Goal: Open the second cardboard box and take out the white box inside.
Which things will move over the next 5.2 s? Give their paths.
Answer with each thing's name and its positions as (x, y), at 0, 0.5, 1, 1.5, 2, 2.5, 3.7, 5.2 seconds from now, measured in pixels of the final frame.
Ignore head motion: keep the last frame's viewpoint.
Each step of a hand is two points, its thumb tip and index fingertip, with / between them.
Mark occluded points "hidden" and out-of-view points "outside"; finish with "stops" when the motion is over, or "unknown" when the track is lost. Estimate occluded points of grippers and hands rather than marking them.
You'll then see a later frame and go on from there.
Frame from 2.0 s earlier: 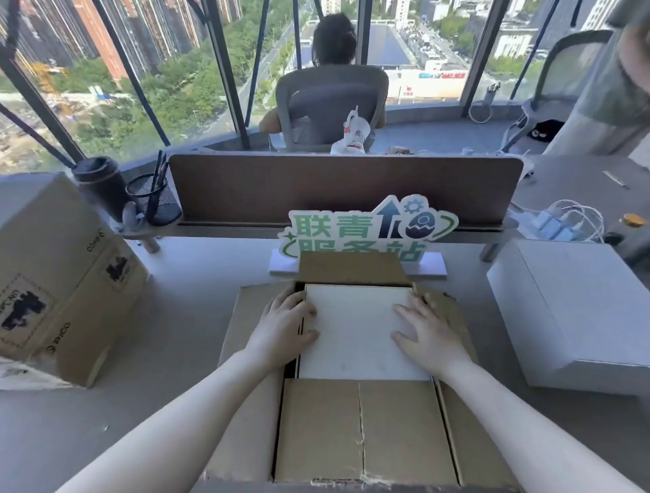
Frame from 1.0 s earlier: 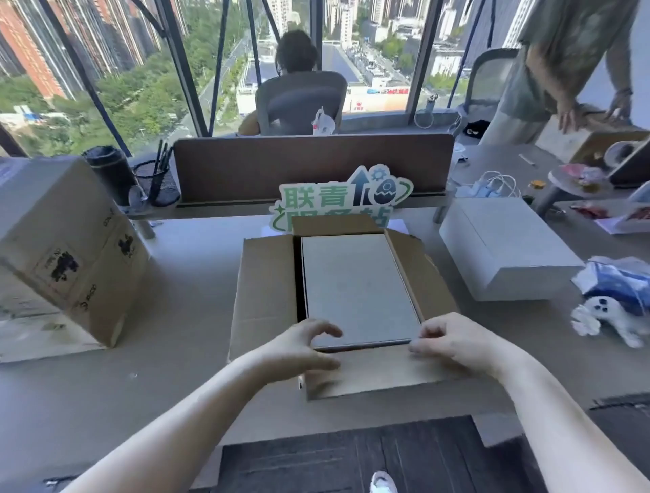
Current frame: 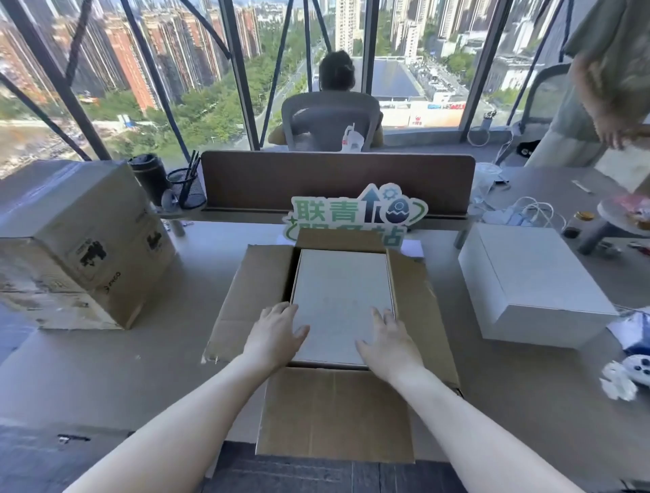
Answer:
white box: (340, 305) (340, 309) (342, 310) (344, 313) (342, 309) (339, 316) (331, 271) (551, 243)
left hand: (305, 322)/(295, 301) (305, 300)/(297, 306) (303, 299)/(296, 307) (301, 300)/(300, 311) (290, 293)/(290, 296) (312, 297)/(301, 309) (272, 244)/(274, 247) (536, 214)/(529, 218)
right hand: (360, 336)/(376, 305) (355, 299)/(372, 311) (373, 300)/(372, 308) (361, 312)/(370, 321) (372, 318)/(373, 326) (358, 314)/(364, 322) (359, 264)/(367, 274) (630, 225)/(635, 238)

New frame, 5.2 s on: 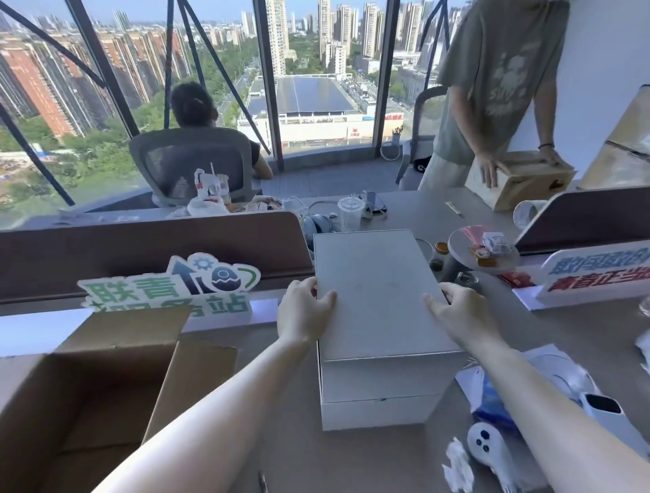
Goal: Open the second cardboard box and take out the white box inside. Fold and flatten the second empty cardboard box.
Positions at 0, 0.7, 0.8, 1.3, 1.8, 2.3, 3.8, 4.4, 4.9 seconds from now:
brown cardboard box: (96, 407) (96, 407) (96, 407) (96, 407) (56, 479) outside outside outside outside
left hand: (331, 292)/(329, 294) (93, 424)/(106, 414) (32, 468)/(49, 454) outside outside outside outside outside outside
right hand: (429, 295)/(435, 310) (163, 453)/(160, 427) (125, 490)/(116, 467) outside outside outside outside (73, 456)/(97, 413) (72, 477)/(120, 424)

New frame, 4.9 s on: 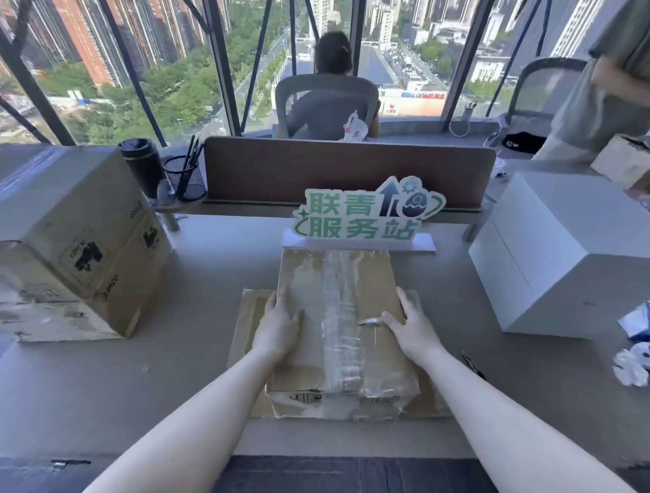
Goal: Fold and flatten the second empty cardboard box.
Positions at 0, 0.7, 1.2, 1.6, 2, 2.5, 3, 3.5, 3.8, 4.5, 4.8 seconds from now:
brown cardboard box: (341, 333) (339, 333) (338, 336) (340, 330) (339, 324) (339, 323) (349, 322) (343, 324) (343, 329) (348, 326) (349, 331)
slim black and silver pen: (472, 365) (471, 364) (404, 239) (333, 231) (330, 227) (347, 231) (365, 212) (333, 235) (331, 248) (350, 304) (361, 336)
left hand: (299, 309)/(285, 281) (317, 298)/(307, 278) (313, 258)/(304, 248) (321, 260)/(309, 249) (332, 262)/(311, 251) (335, 262)/(310, 253) (332, 257)/(308, 250) (330, 289)/(318, 259) (332, 291)/(318, 259) (335, 343)/(335, 313) (337, 348)/(337, 319)
right hand: (383, 312)/(398, 287) (476, 377)/(477, 384) (396, 250)/(386, 250) (339, 238)/(331, 245) (337, 237)/(330, 245) (351, 241)/(344, 249) (372, 227)/(368, 232) (350, 250)/(339, 253) (349, 264)/(340, 268) (375, 334)/(362, 333) (376, 354)/(367, 354)

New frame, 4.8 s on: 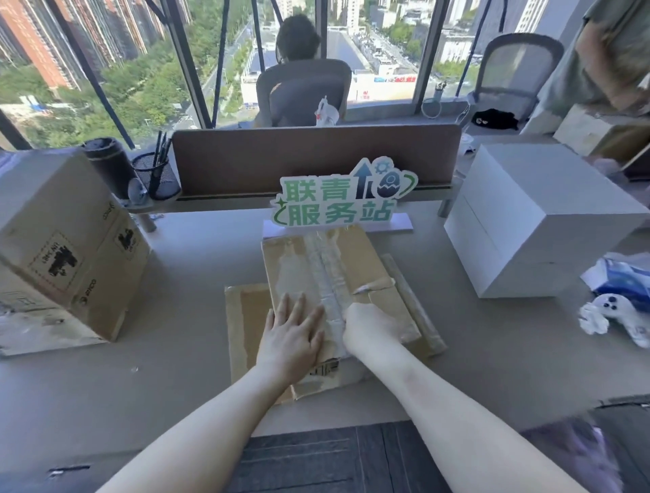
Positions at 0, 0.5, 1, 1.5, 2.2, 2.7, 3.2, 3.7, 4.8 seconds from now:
brown cardboard box: (333, 310) (328, 308) (320, 310) (316, 308) (314, 309) (329, 312) (334, 306) (333, 313) (325, 298)
slim black and silver pen: (339, 308) (363, 368) (361, 372) (338, 379) (330, 391) (461, 363) (476, 345) hidden hidden
left hand: (322, 326)/(320, 298) (322, 327)/(322, 301) (319, 324)/(323, 297) (319, 324)/(324, 297) (317, 324)/(323, 298) (317, 291)/(314, 271) (323, 272)/(313, 258) (303, 236)/(303, 233) (250, 205)/(249, 210)
right hand: (359, 327)/(351, 328) (377, 367)/(363, 351) (373, 371)/(374, 358) (353, 373)/(355, 360) (350, 388)/(347, 374) (461, 351)/(455, 357) (462, 321)/(462, 326) (333, 233)/(330, 226) (384, 212)/(387, 204)

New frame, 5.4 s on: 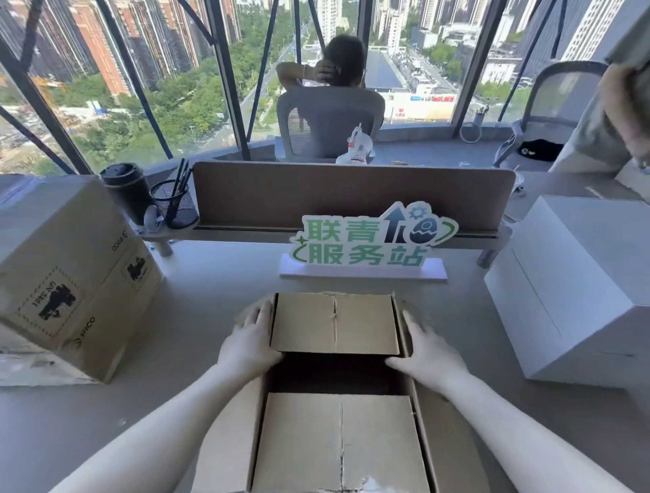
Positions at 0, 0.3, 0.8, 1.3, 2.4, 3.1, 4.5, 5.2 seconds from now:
brown cardboard box: (338, 391) (336, 392) (339, 383) (332, 380) (352, 450) (335, 435) (313, 426) (351, 446)
left hand: (279, 355)/(266, 300) (285, 307)/(278, 291) (284, 302)/(297, 285) (316, 362)/(316, 365) outside/(324, 490) outside (351, 461)/(315, 408) (293, 425)/(300, 438)
right hand: (386, 360)/(407, 308) (385, 310)/(389, 295) (381, 303)/(377, 294) (375, 366)/(376, 371) outside/(410, 477) (403, 470)/(449, 414) outside/(359, 448) (447, 426)/(427, 415)

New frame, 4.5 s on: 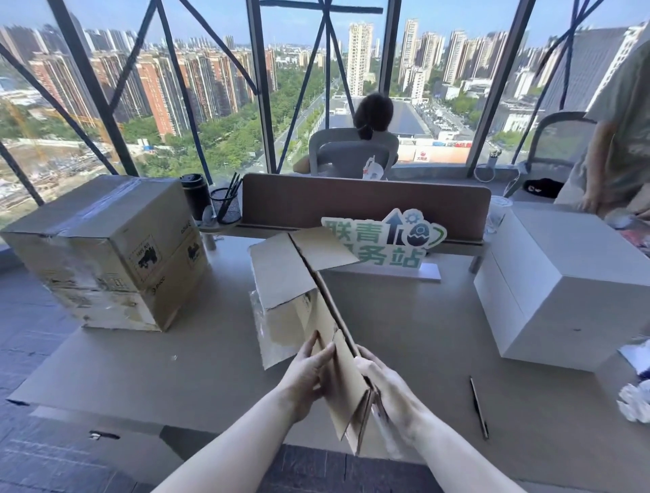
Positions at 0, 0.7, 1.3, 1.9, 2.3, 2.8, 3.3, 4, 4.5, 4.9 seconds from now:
brown cardboard box: (320, 325) (343, 336) (345, 310) (342, 298) (370, 289) (326, 359) (317, 369) (329, 359) (326, 358) (325, 367)
left hand: (343, 344)/(322, 330) (307, 325)/(311, 333) (323, 282)/(350, 301) (320, 279)/(339, 286) (311, 277)/(322, 278) (243, 359)/(243, 363) (245, 375)/(232, 379) (327, 321)/(324, 304) (325, 321)/(321, 304) (325, 344)/(321, 321)
right hand: (351, 361)/(350, 347) (406, 325)/(394, 319) (350, 308)/(340, 274) (338, 370)/(347, 291) (367, 326)/(358, 295) (282, 414)/(272, 385) (343, 397)/(333, 367) (346, 325)/(359, 309) (344, 331)/(357, 321) (335, 353)/(354, 336)

